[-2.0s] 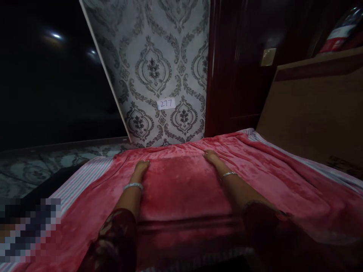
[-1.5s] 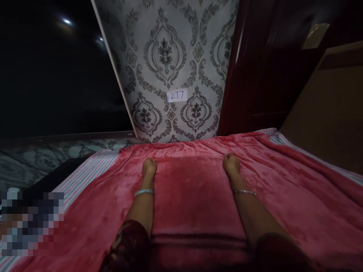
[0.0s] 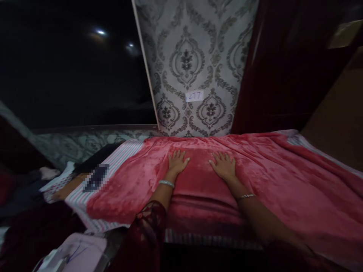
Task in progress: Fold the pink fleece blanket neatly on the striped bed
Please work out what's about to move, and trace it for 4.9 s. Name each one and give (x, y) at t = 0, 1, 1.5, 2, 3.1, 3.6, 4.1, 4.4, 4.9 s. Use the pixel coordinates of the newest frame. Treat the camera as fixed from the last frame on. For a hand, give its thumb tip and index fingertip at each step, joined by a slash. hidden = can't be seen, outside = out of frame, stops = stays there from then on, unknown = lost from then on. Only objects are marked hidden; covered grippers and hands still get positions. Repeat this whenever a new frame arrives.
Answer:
folded pink fleece blanket: (201, 173) (201, 173) (200, 174) (194, 166) (191, 173) (191, 172) (193, 173) (194, 173) (189, 172)
left hand: (189, 158)/(184, 152) (185, 161)/(183, 155) (171, 163)/(170, 160) (159, 158)/(157, 146) (151, 181)/(146, 173) (167, 195)/(176, 181) (144, 194)/(143, 189) (148, 192)/(148, 190) (147, 190)/(146, 189)

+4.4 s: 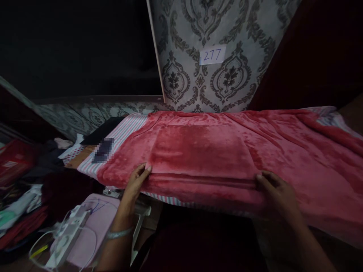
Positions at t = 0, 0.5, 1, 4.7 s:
folded pink fleece blanket: (201, 151) (196, 150) (194, 151) (190, 152)
left hand: (152, 168)/(152, 166) (151, 166)/(149, 164) (154, 172)/(149, 173) (165, 131)/(162, 133)
right hand: (255, 174)/(254, 174) (257, 170)/(257, 176) (250, 179)/(254, 183) (233, 135)/(228, 132)

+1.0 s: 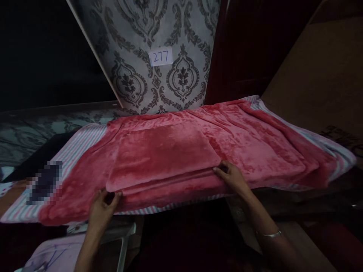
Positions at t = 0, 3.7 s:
left hand: (121, 191)/(116, 193) (124, 143)/(123, 144)
right hand: (213, 168)/(217, 171) (193, 133)/(190, 130)

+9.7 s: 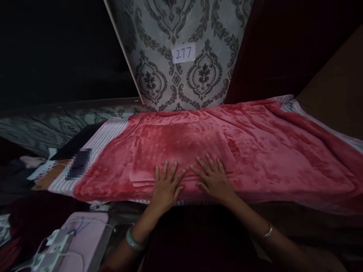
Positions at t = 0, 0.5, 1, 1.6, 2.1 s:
left hand: (181, 185)/(186, 170) (157, 179)/(161, 166) (139, 180)/(145, 165) (136, 181)/(140, 166) (135, 189)/(140, 174)
right hand: (196, 181)/(190, 167) (211, 174)/(206, 161) (225, 171)/(214, 154) (226, 170)/(219, 154) (232, 172)/(223, 158)

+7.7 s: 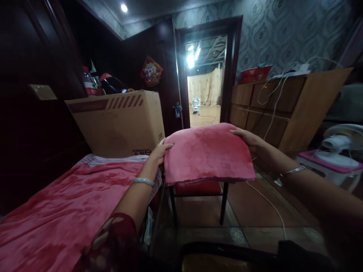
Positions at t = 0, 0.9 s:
left hand: (176, 143)/(170, 134) (168, 142)/(163, 137)

